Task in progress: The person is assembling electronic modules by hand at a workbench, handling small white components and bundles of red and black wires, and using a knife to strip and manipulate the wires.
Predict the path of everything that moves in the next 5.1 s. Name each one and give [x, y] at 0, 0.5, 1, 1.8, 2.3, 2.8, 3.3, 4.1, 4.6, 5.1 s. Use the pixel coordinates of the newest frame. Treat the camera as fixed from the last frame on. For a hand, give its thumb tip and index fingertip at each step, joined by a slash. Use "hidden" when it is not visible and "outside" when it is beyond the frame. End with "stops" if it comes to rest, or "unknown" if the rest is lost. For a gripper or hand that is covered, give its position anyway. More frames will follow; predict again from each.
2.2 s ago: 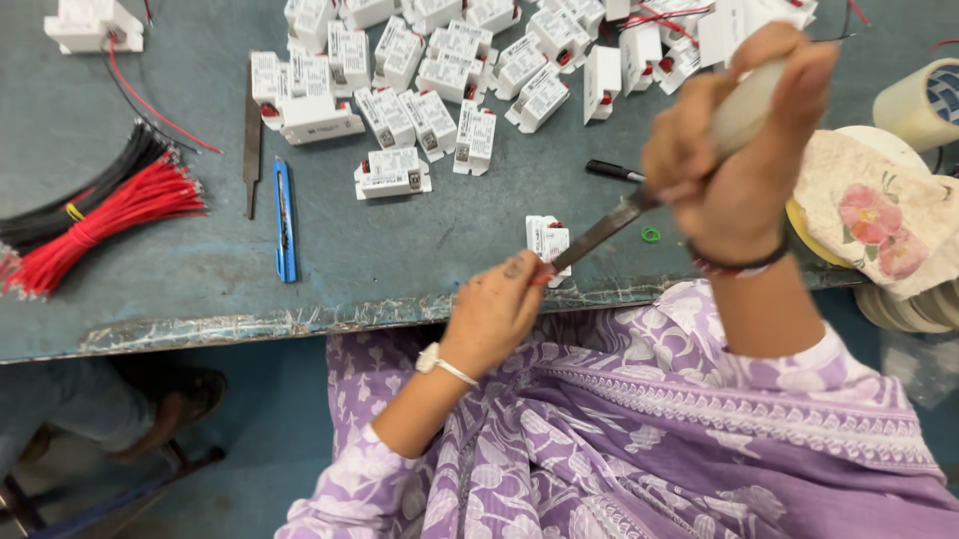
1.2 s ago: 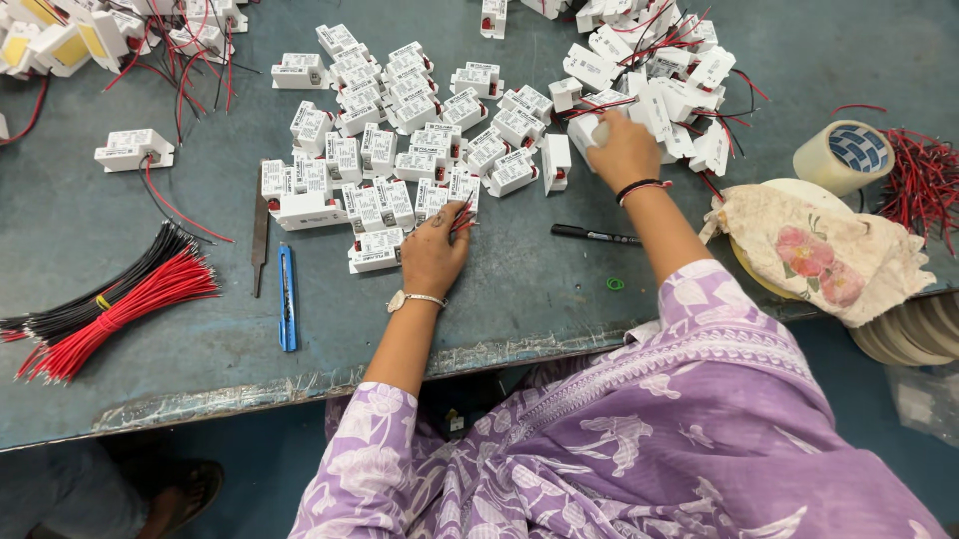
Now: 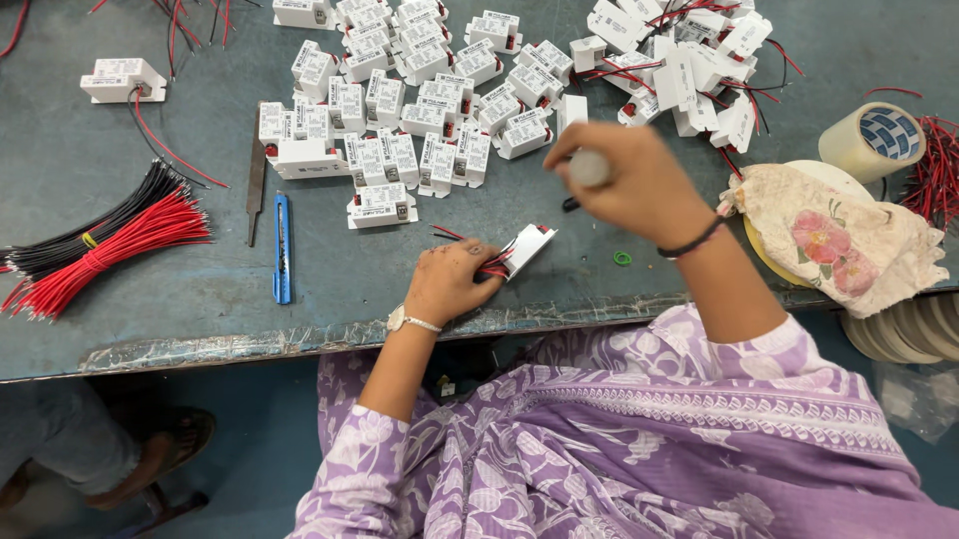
metal file with white handle: [592, 169] [655, 172] [634, 188] [617, 194] [649, 200] [607, 196] [599, 195] [591, 195] [661, 79] [643, 110]
small bunch of short red and black wires: [489, 264] [500, 274] [513, 282] [522, 300] [510, 278] [512, 270] [514, 272] [493, 266] [549, 261] [501, 209]
white driver module: [526, 250] [523, 238] [549, 264] [556, 270] [547, 260] [538, 247] [540, 247] [543, 254] [511, 219] [474, 186]
left hand: [497, 277]/[497, 256] [499, 266]/[498, 251] [519, 284]/[528, 270] [519, 300]/[518, 290] [515, 281]/[519, 276] [515, 273]/[519, 270] [516, 275]/[521, 275] [497, 273]/[504, 270] [540, 266]/[546, 232] [495, 219]/[504, 191]
right hand: [567, 176]/[559, 162] [658, 95]/[733, 88] [611, 125]/[662, 114] [682, 89]/[633, 133] [775, 120]/[695, 146] [706, 119]/[645, 149] [690, 113]/[640, 148] [660, 95]/[619, 137] [635, 88]/[653, 65] [650, 125]/[642, 85]

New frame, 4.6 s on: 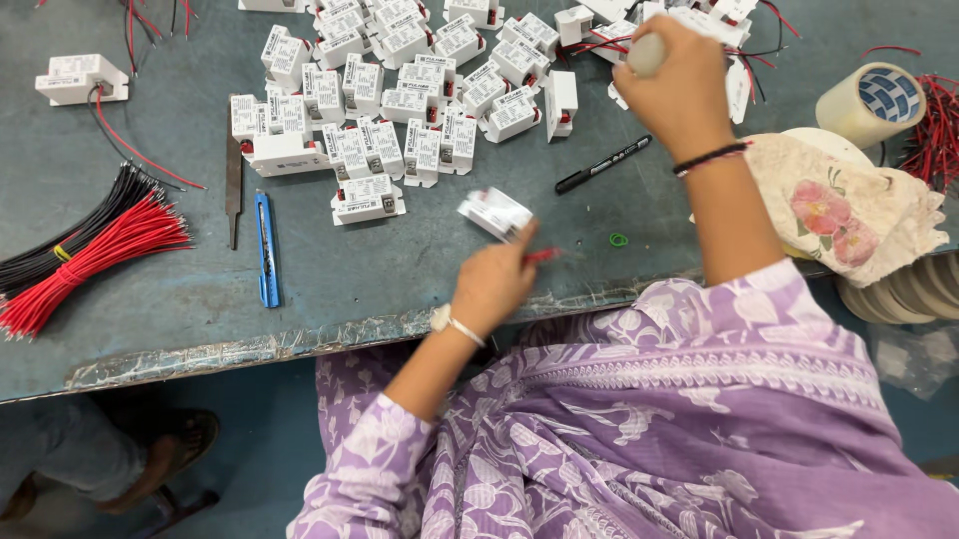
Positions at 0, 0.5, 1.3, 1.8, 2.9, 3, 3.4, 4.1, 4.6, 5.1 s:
metal file with white handle: [647, 57] [632, 88] [595, 97] [566, 235] [584, 218] [573, 221] [631, 222] [574, 225] [584, 209] [586, 203]
small bunch of short red and black wires: [538, 256] [486, 204] [449, 206] [441, 276] [462, 266] [455, 259] [458, 290] [486, 292] stops
white driver module: [496, 214] [455, 182] [455, 191] stops
white driver module: hidden [667, 42] [569, 96] [469, 294] [505, 280] [504, 283] [499, 268] [516, 271] stops
left hand: [528, 262]/[534, 225] [480, 216]/[487, 185] [458, 203]/[469, 185] [443, 286]/[459, 252] [479, 275]/[481, 261] [469, 263]/[478, 251] [465, 291]/[475, 263] [487, 297]/[484, 296] stops
right hand: [620, 68]/[639, 42] [641, 104]/[630, 61] [593, 115]/[570, 77] [501, 282]/[473, 279] [536, 273]/[501, 265] [536, 276]/[500, 272] [601, 183]/[611, 171] [627, 157]/[600, 171] [694, 102]/[640, 131] [690, 110]/[643, 136]

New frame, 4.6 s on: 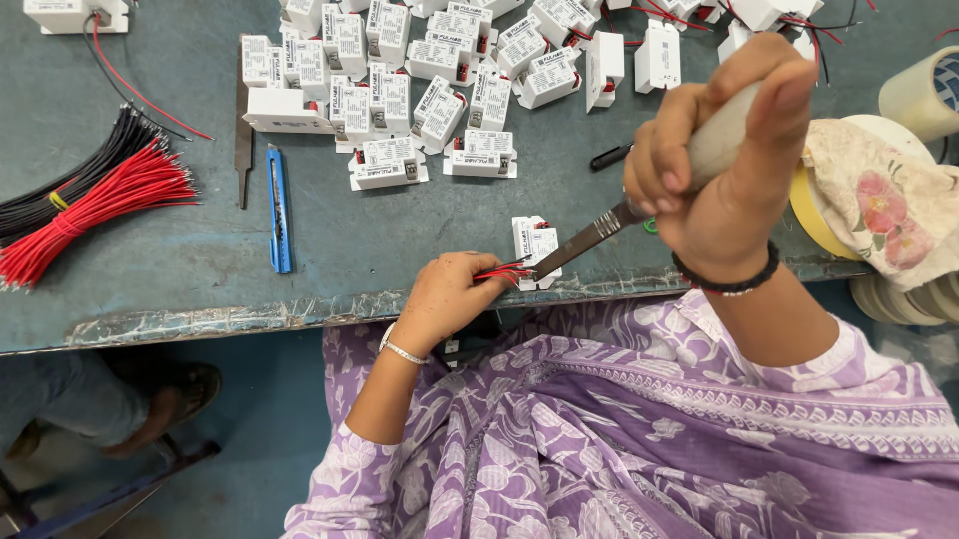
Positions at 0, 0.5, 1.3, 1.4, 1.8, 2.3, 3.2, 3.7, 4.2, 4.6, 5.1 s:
metal file with white handle: [644, 202] [644, 193] [650, 231] [635, 228] [618, 204] [715, 19] [578, 164] [660, 180] [671, 152] [647, 209] [630, 214]
small bunch of short red and black wires: [502, 273] [508, 274] [504, 276] [501, 275] [508, 290] [532, 193] [497, 244] [486, 217] [515, 260] [520, 262] [511, 251]
white driver module: [481, 154] [481, 154] [481, 154] [481, 154] [481, 154] [457, 142] [449, 140] stops
white driver module: [536, 252] [536, 250] [533, 251] [532, 251] [539, 253] [505, 152] [498, 132] stops
white driver module: [658, 57] [658, 57] [658, 57] [658, 57] [663, 53] [666, 51] [534, 220] [521, 189] [542, 248] [542, 247] [550, 245]
left hand: [507, 280]/[503, 277] [505, 281]/[498, 278] [505, 284]/[506, 274] [500, 281]/[504, 268] [514, 291]/[519, 274] [519, 200]/[539, 169] [506, 259]/[503, 212] [483, 225]/[486, 194] [510, 268]/[505, 257] [516, 272]/[510, 261] [520, 270]/[514, 258]
right hand: [815, 87]/[722, 113] [802, 95]/[721, 119] [716, 233]/[675, 186] [680, 227]/[651, 182] [666, 83]/[653, 109] [678, 39]/[712, 10] [551, 195]/[559, 186] [517, 171]/[536, 171] [516, 146]/[548, 111] [759, 47]/[659, 104] [720, 93]/[691, 162]

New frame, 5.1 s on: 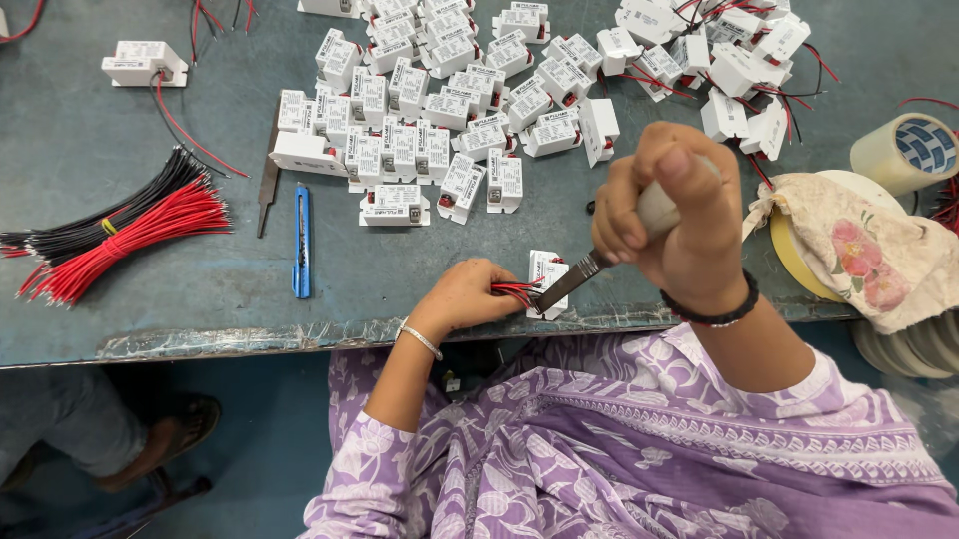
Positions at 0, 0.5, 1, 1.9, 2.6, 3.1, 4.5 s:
metal file with white handle: [614, 247] [626, 247] [622, 250] [641, 232] [595, 255] [632, 242] [607, 235]
right hand: [679, 152]/[664, 207] [680, 156]/[672, 208] [686, 170]/[671, 204] [781, 141]/[701, 152] [618, 246]/[602, 226] [754, 147]/[691, 180] [681, 163]/[640, 180]

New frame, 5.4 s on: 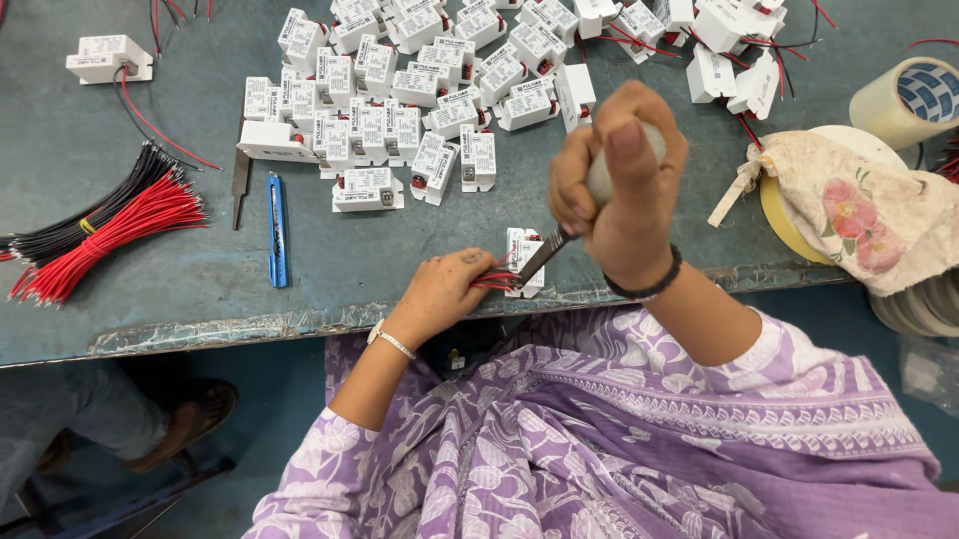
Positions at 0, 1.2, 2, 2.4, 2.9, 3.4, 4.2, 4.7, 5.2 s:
metal file with white handle: [569, 228] [572, 225] [569, 186] [581, 178] [581, 178] [581, 178] [581, 178] [573, 166] [587, 164]
small bunch of short red and black wires: [494, 279] [465, 259] [437, 318] [405, 330] [413, 305] [489, 214] hidden hidden hidden
white driver module: [478, 157] [478, 157] [478, 157] [478, 157] [478, 157] [478, 157] [478, 157] [478, 157] [490, 122]
white driver module: [524, 262] [528, 251] [528, 251] [528, 251] [528, 251] [528, 251] [511, 240] [478, 209] [465, 188]
white driver module: [710, 75] [710, 75] [710, 75] [710, 75] [710, 75] [710, 75] [710, 75] [710, 75] [731, 44]
left hand: [485, 283]/[492, 266] [469, 262]/[458, 258] [438, 302]/[457, 323] [351, 322]/[414, 265] [401, 333]/[394, 258] [478, 262]/[445, 200] [558, 253]/[552, 209] [528, 223]/[520, 178] [505, 217]/[497, 187]
right hand: [636, 131]/[610, 161] [602, 145]/[589, 175] [472, 211]/[472, 183] [422, 359]/[438, 331] [415, 345]/[431, 327] [470, 212]/[445, 237] outside [889, 59]/[911, 41] [689, 87]/[726, 51]

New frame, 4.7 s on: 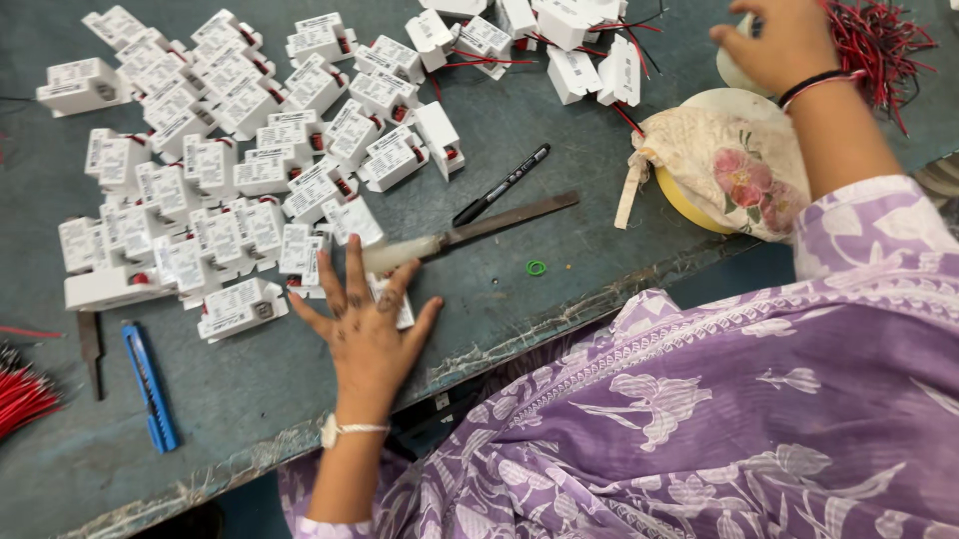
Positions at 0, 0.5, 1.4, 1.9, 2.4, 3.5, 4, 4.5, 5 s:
metal file with white handle: [465, 234] [475, 233] [460, 248] [448, 258] [440, 276] stops
white driver module: [354, 223] [366, 218] [342, 214] [332, 216] [323, 237] stops
white driver module: [390, 299] [369, 285] [357, 264] [357, 258] [354, 262] hidden [329, 309] stops
white driver module: [572, 72] [579, 66] [582, 83] [570, 83] [565, 117] [459, 238] [440, 296] [430, 347] [410, 352]
white driver module: [437, 139] [437, 139] [519, 123] [510, 124] [510, 124] [510, 124] [504, 128] [498, 132] [440, 254]
black marker pen: [501, 186] [501, 186] [512, 226] [493, 248] stops
left hand: [439, 305]/[415, 264] [415, 306]/[397, 277] [398, 274]/[379, 262] [397, 267]/[379, 250] [394, 267]/[377, 249] [425, 294]/[405, 262] [446, 337]/[413, 303] [411, 398]/[402, 388] [405, 402]/[401, 405]
right hand: [725, 39]/[738, 18] [553, 119]/[575, 77] [566, 120]/[597, 76] [566, 104]/[588, 79] [537, 123]/[559, 76] [435, 250]/[403, 209] [459, 179]/[457, 156] [492, 154]/[503, 119] [435, 240]/[440, 236]

